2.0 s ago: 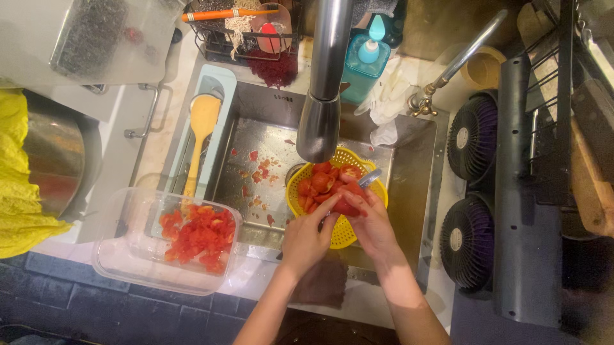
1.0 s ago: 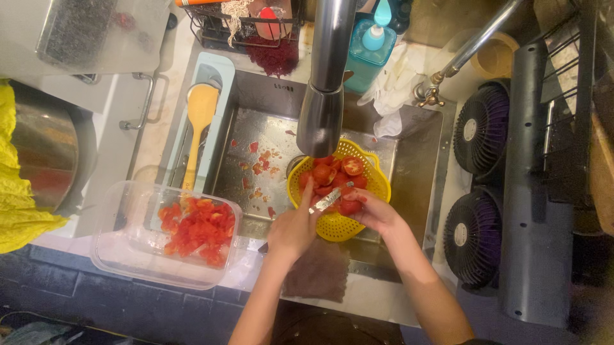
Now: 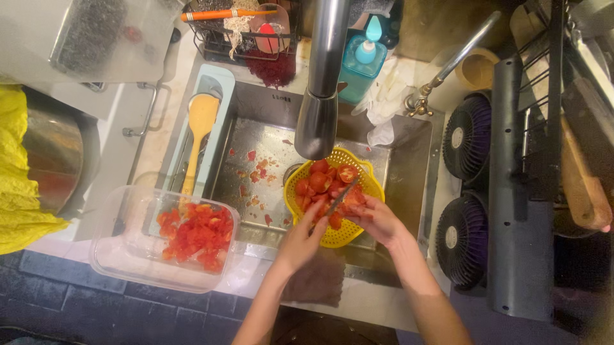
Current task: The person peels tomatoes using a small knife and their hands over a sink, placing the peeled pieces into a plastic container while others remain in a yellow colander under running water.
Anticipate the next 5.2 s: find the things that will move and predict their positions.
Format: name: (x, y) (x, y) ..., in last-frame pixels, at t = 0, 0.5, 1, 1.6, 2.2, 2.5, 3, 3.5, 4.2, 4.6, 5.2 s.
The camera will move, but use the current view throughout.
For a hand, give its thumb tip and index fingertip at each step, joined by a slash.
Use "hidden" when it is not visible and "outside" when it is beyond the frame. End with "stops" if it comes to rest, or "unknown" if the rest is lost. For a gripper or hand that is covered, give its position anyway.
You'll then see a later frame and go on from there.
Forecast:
small knife: (341, 198) (345, 206) (342, 199) (297, 179) (270, 149) (274, 140) (280, 137) (276, 129) (280, 140) (268, 150) (273, 143)
red tomato piece: (352, 200) (350, 196) (343, 197) (325, 188) (298, 178) (277, 174) (271, 163) (279, 155) (274, 156) (269, 152) (272, 157)
left hand: (325, 221)/(321, 199) (329, 226)/(334, 195) (318, 223)/(323, 196) (288, 210)/(286, 179) (273, 181)/(274, 180) (276, 181)/(270, 171) (265, 163)/(260, 165) (266, 155)/(263, 148) (264, 165)/(270, 150) (249, 164)/(255, 143) (253, 164)/(261, 144)
right hand: (354, 206)/(342, 193) (359, 205)/(341, 184) (348, 195)/(324, 181) (327, 183)/(312, 177) (294, 189)/(289, 178) (276, 193)/(269, 164) (267, 177)/(264, 151) (277, 168)/(277, 143) (282, 174)/(276, 147) (281, 166)/(272, 148) (288, 170)/(285, 158)

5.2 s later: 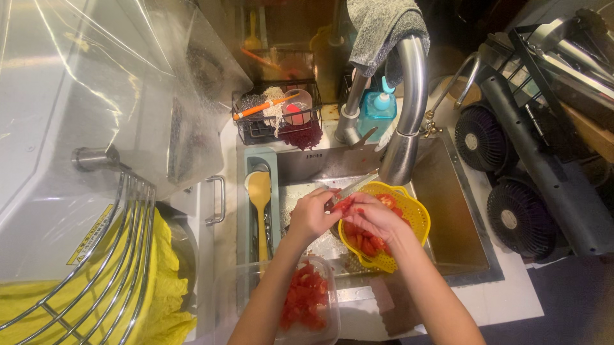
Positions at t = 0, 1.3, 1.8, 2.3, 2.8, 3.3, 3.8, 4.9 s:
small knife: (351, 189) (337, 184) (304, 176) (333, 157) (339, 153) (345, 148) (357, 188) (355, 175)
red tomato piece: (342, 203) (334, 204) (335, 200) (369, 184) (363, 206) (347, 215) (340, 205) (359, 195)
left hand: (341, 212)/(339, 193) (335, 209)/(331, 209) (316, 191)/(320, 198) (342, 170)/(348, 168) (370, 143)/(378, 135) (348, 170)/(349, 165) (364, 168)/(368, 177) (359, 201)/(354, 199)
right hand: (353, 210)/(345, 202) (338, 215)/(325, 197) (338, 208)/(328, 193) (366, 186)/(359, 183) (363, 198)/(354, 197) (348, 202)/(338, 202) (367, 193)/(352, 197) (361, 206)/(353, 188)

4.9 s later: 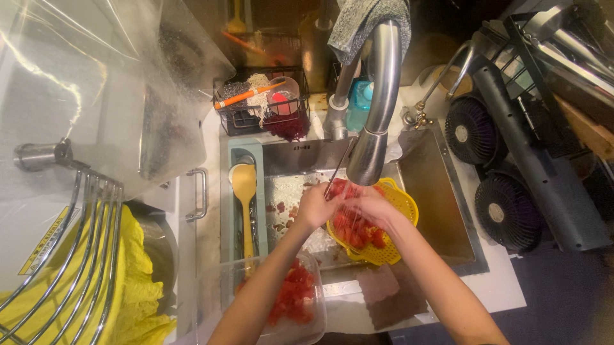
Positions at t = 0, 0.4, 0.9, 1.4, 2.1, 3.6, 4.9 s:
small knife: (338, 170) (335, 173) (314, 183) (336, 167) (339, 133) (284, 193) (269, 255)
red tomato piece: (342, 191) (343, 190) (342, 189) (388, 192) (360, 195) (319, 210) (276, 290)
metal faucet lever: hidden hidden hidden hidden (358, 140) (332, 128) (332, 128)
left hand: (342, 197)/(337, 194) (346, 190)/(345, 191) (330, 188)/(330, 183) (350, 183)/(353, 181) (351, 153)/(353, 143) (284, 230)/(276, 203) (262, 295)/(266, 276)
right hand: (345, 201)/(337, 183) (348, 204)/(338, 182) (346, 202)/(340, 190) (388, 206)/(380, 175) (359, 200)/(353, 184) (319, 220)/(316, 209) (290, 299)/(285, 287)

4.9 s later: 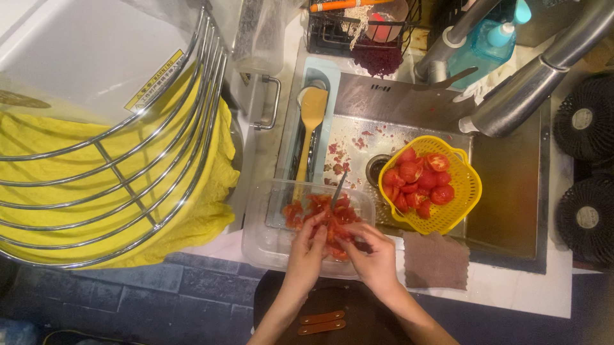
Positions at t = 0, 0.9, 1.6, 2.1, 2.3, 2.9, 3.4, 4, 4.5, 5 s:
small knife: (338, 192) (345, 199) (346, 214) (353, 201) (340, 197) (324, 208) (327, 205) (344, 216) (343, 219) (359, 217)
left hand: (323, 228)/(326, 212) (332, 235)/(341, 234) (334, 238)/(332, 222) (340, 242)/(340, 232) (332, 234)/(336, 229) (317, 237)/(314, 243) (312, 233)/(305, 233) (327, 248)/(331, 241) (328, 244)/(318, 242) (346, 238)/(351, 209)
right hand: (345, 241)/(344, 228) (344, 245)/(349, 240) (353, 227)/(350, 217) (349, 236)/(353, 232) (349, 239)/(354, 236) (342, 238)/(341, 229) (342, 256)/(332, 235) (343, 248)/(339, 233) (366, 248)/(369, 237) (417, 220)/(407, 208)

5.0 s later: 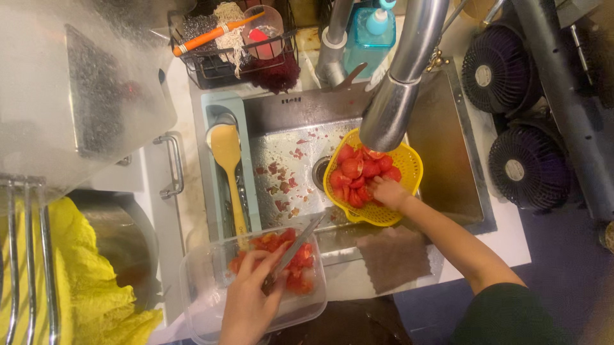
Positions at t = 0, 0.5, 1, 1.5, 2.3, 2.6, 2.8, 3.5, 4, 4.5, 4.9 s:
small knife: (295, 248) (295, 246) (290, 219) (326, 165) (326, 153) (329, 151) (333, 159) (319, 135) (280, 153) (307, 156) (324, 146)
red tomato piece: hidden (374, 193) (370, 177) (322, 177) (312, 173) (319, 172) (322, 172) (319, 168) (325, 164) (323, 169) (320, 166)
left hand: (287, 276)/(284, 244) (289, 271)/(287, 240) (291, 250)/(293, 229) (323, 186)/(320, 170) (311, 184)/(310, 157) (315, 182)/(314, 171) (318, 181)/(318, 175) (324, 174)/(320, 179) (302, 165)/(301, 159) (323, 176)/(321, 161) (326, 179)/(320, 164)
right hand: (381, 197)/(369, 188) (383, 211)/(374, 209) (368, 183)/(366, 171) (335, 182)/(322, 164) (327, 167)/(314, 165) (329, 156)/(306, 153) (328, 158)/(309, 153) (325, 154)/(306, 152) (341, 149)/(318, 151) (333, 148)/(314, 150) (324, 153)/(308, 147)

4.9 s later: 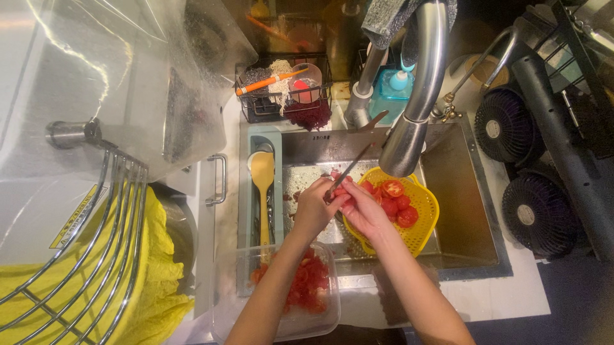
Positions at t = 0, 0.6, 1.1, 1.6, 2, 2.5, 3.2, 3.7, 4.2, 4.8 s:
small knife: (347, 172) (343, 172) (351, 177) (353, 183) (354, 181) (333, 175) (351, 166) (324, 192) (361, 185) (358, 184)
red tomato piece: (342, 189) (338, 192) (340, 191) (343, 192) (344, 193) (346, 184) (343, 184) (352, 182) stops
left hand: (348, 199)/(343, 186) (344, 197)/(341, 184) (347, 201)/(337, 190) (344, 203)/(342, 189) (342, 197)/(333, 193) (345, 193)/(341, 183) (346, 192)/(339, 184) (334, 190)/(332, 180) (342, 205)/(346, 184) (340, 200)/(342, 186)
right hand: (346, 178)/(333, 173) (343, 181)/(329, 176) (342, 189)/(329, 178) (344, 193)/(333, 180) (346, 188)/(334, 181) (351, 180)/(341, 173) (348, 181)/(339, 173) (360, 177)/(348, 173) (360, 182)/(344, 177) (352, 186)/(339, 181)

